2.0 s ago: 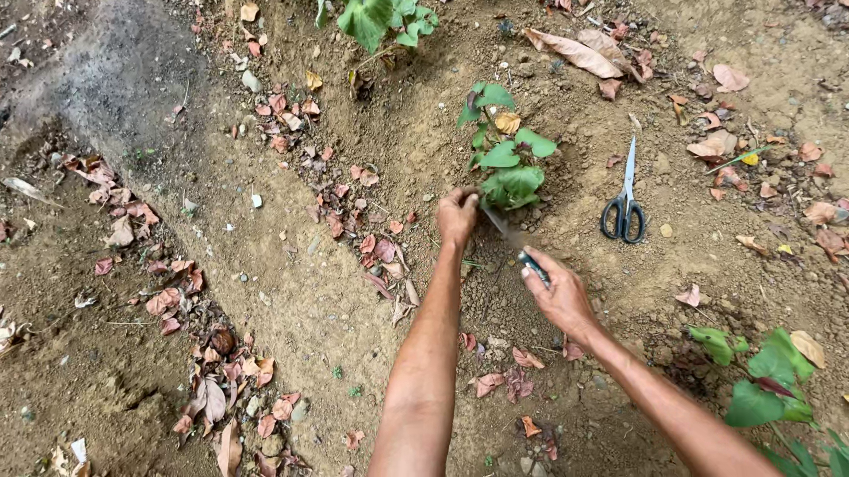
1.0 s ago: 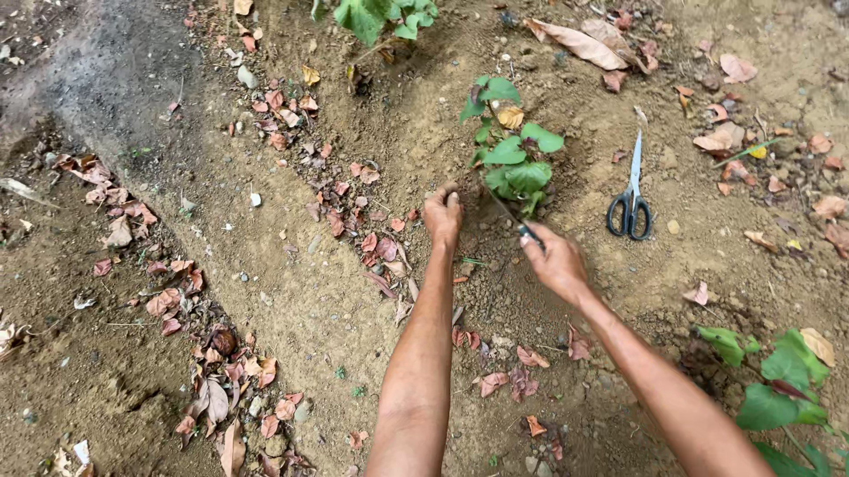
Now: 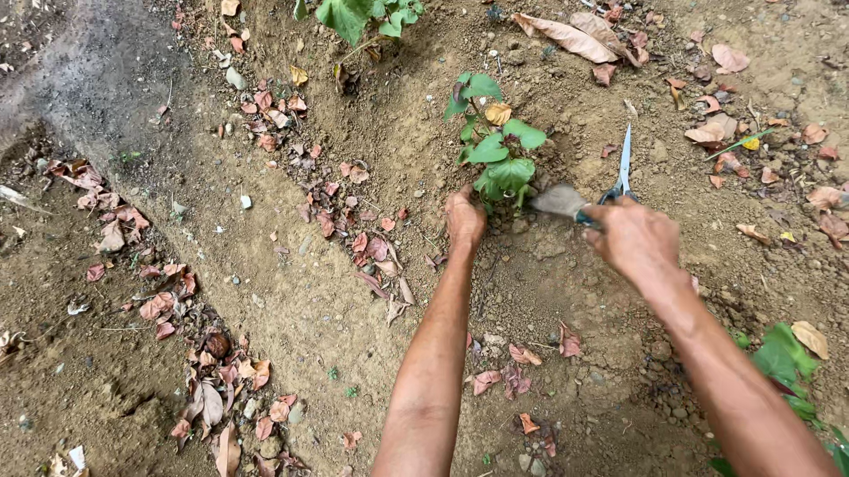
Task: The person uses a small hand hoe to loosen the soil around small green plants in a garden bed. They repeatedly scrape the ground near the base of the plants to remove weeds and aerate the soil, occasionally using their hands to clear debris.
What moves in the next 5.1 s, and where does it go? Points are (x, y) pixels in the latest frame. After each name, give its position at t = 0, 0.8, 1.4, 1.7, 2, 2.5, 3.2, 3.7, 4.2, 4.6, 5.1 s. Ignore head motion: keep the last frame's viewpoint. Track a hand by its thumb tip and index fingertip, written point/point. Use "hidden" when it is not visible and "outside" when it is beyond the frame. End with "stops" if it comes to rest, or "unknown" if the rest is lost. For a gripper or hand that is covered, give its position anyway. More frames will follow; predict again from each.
small hand hoe with teal handle: (576, 209) (584, 224) (620, 198) (611, 231) (599, 232) (586, 212) (589, 220) (577, 213) (590, 165) (544, 123) (477, 105)
left hand: (477, 214)/(473, 189) (514, 217)/(503, 197) (524, 230)/(530, 220) (577, 182)/(567, 156) (533, 141)/(537, 126) (502, 251)/(483, 213) (519, 204)/(507, 201) (502, 242)/(486, 204) (489, 214)/(484, 201) (450, 207)/(443, 208) (399, 138)/(388, 126)
right hand: (594, 237)/(593, 215) (613, 246)/(608, 232) (632, 230)/(645, 205) (630, 255)/(640, 238) (619, 254)/(619, 234) (606, 235)/(613, 216) (607, 236)/(615, 220) (601, 228)/(604, 218) (602, 190)/(603, 170) (563, 150)/(560, 121) (485, 116)/(490, 99)

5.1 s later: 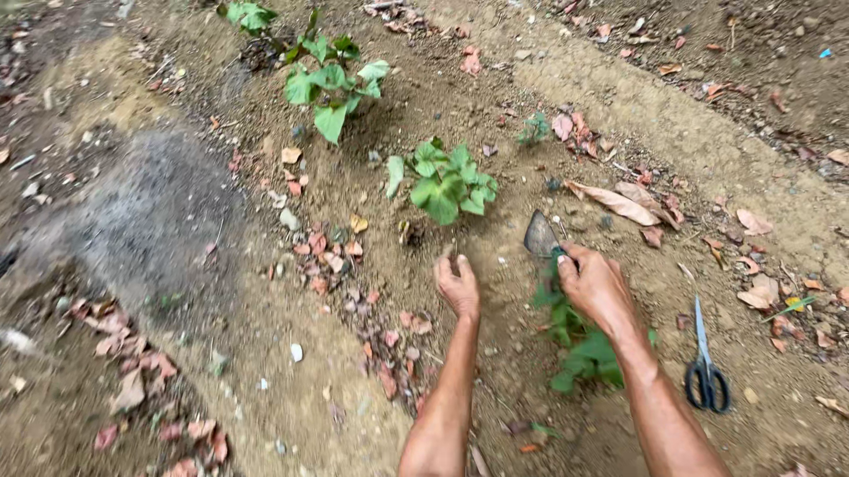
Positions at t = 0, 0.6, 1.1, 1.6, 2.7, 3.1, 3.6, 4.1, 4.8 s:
small hand hoe with teal handle: (552, 248) (514, 230) (535, 238) (532, 248) (536, 208) (544, 229) (552, 215) (562, 215) (513, 270)
left hand: (460, 259)/(450, 246) (482, 250)/(449, 233) (507, 270)/(470, 244) (494, 279)/(455, 236) (503, 252)/(502, 234) (499, 234)/(490, 231) (507, 254)/(500, 232) (512, 254)/(494, 220) (488, 233)/(486, 224)
right hand: (562, 260)/(563, 243) (529, 239)/(526, 241) (549, 251)/(545, 240) (544, 260)/(537, 257) (540, 227)/(546, 203) (549, 245)/(555, 240) (563, 238)/(561, 235) (576, 238)/(574, 221) (531, 288)/(529, 276)

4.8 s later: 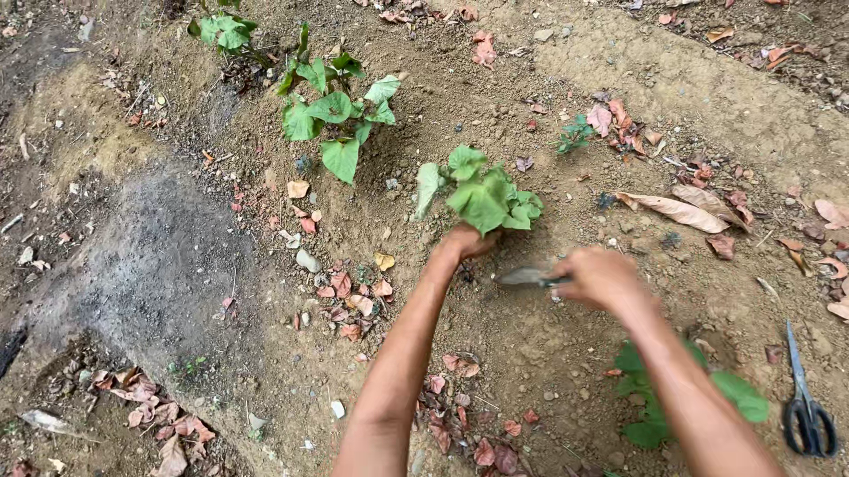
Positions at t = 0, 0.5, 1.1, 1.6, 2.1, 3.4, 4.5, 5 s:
small hand hoe with teal handle: (540, 280) (555, 285) (633, 260) (647, 260) (640, 282) stops
black-handled scissors: (803, 397) (803, 397) (803, 397) (754, 358) (616, 271) (537, 264) (494, 240) (549, 244)
left hand: (499, 233)/(494, 222) (503, 250)/(497, 232) (601, 283)/(616, 262) (629, 264)/(640, 257) (543, 272)/(532, 265) (474, 256)/(466, 240) (453, 242)/(451, 236) (492, 249)/(490, 244)
right hand: (562, 296)/(557, 282) (583, 293)/(583, 280) (637, 288)/(635, 265) (759, 373)/(766, 362) (618, 290)/(614, 268) (522, 265)/(533, 267) (483, 249)/(502, 241) (545, 261)/(544, 251)

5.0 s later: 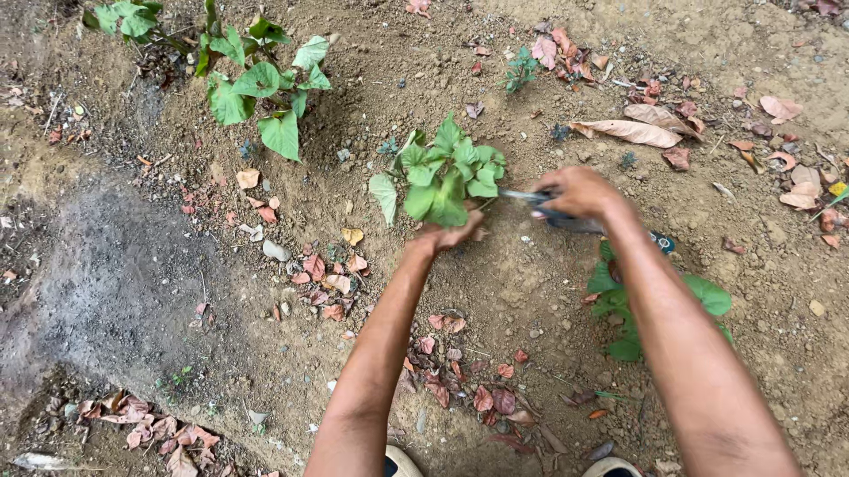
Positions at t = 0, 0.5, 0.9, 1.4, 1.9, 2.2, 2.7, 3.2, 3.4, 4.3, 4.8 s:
small hand hoe with teal handle: (600, 227) (600, 227) (600, 227) (711, 225) (674, 223) (738, 202) (531, 216) (509, 226) (501, 237) (476, 257) (438, 247)
black-handled scissors: (536, 199) (636, 202) (682, 197) (679, 203) (664, 206) stops
yellow leaf with long stem: (482, 207) (595, 132) (598, 144) (606, 146) stops
left hand: (484, 215)/(481, 210) (599, 147)/(595, 156) (676, 149)/(676, 122) (566, 175)/(563, 167) (552, 191)/(546, 181) (507, 182)/(505, 183) (485, 205)/(492, 183) (454, 227)/(456, 197) (458, 234)/(466, 200) (448, 184)/(456, 181) (420, 194)/(419, 189)
right hand: (537, 215)/(535, 205) (651, 218)/(637, 206) (669, 248)/(683, 215) (673, 238)/(679, 232) (650, 246)/(659, 231) (671, 198)/(672, 171) (557, 219)/(558, 201) (554, 247)/(557, 229) (534, 251)/(539, 232) (508, 266)/(505, 256) (468, 266)/(467, 239)

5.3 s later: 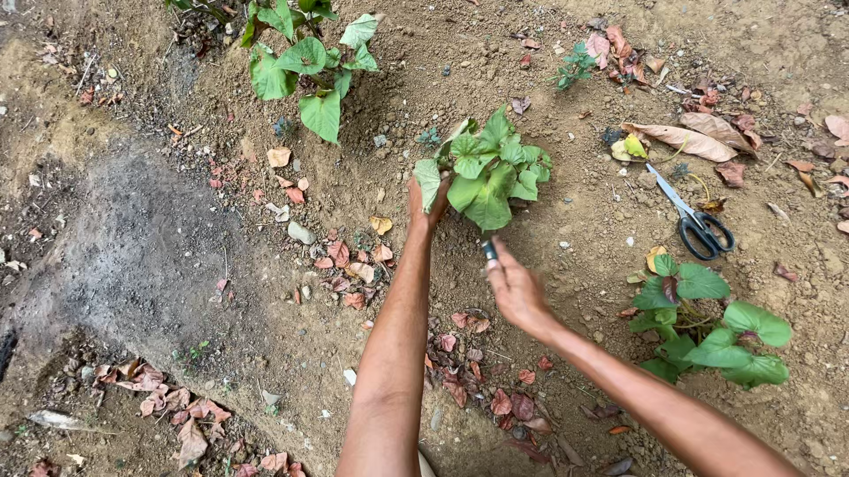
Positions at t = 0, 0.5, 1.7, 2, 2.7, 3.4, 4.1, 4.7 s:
small hand hoe with teal handle: (488, 246) (481, 226) (493, 237) (503, 239) (528, 254) (566, 237) (590, 205) (610, 157)
left hand: (445, 177)/(446, 172) (446, 186)/(449, 188) (438, 167)/(444, 168) (455, 200)/(453, 187) (488, 205)/(481, 196) (482, 188)/(474, 180) (486, 198)/(476, 176) (545, 141)/(505, 107)
right hand: (496, 268)/(498, 240) (481, 235)/(474, 233) (504, 256)/(503, 229) (521, 258)/(518, 241) (550, 270)/(557, 265) (590, 262)/(594, 245) (617, 223)/(610, 209) (631, 171)/(628, 158)

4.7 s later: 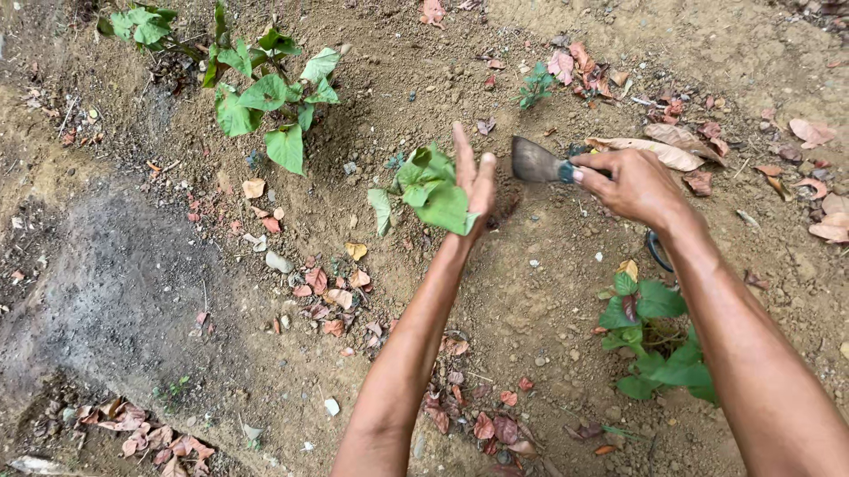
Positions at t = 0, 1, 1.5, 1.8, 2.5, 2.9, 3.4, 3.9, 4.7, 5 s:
small hand hoe with teal handle: (557, 170) (528, 154) (576, 158) (565, 155) (572, 170) (561, 195) (563, 194) (588, 189) (579, 206) (567, 211)
left hand: (492, 157)/(453, 125) (391, 112)/(386, 96) (417, 195)/(434, 186) (433, 200)/(436, 201) (508, 211)/(502, 215) (544, 196)/(527, 174) (498, 231)/(482, 207) (512, 230)/(495, 202) (513, 230)/(483, 199) (518, 216)/(490, 193)
right hand: (577, 182)/(574, 169) (547, 168)/(545, 159) (590, 165)/(590, 159) (576, 159)/(577, 151) (587, 171)/(589, 170) (573, 195)/(581, 195) (577, 196)/(581, 191) (599, 201)/(600, 194) (593, 215)/(588, 207) (579, 221)/(574, 207)

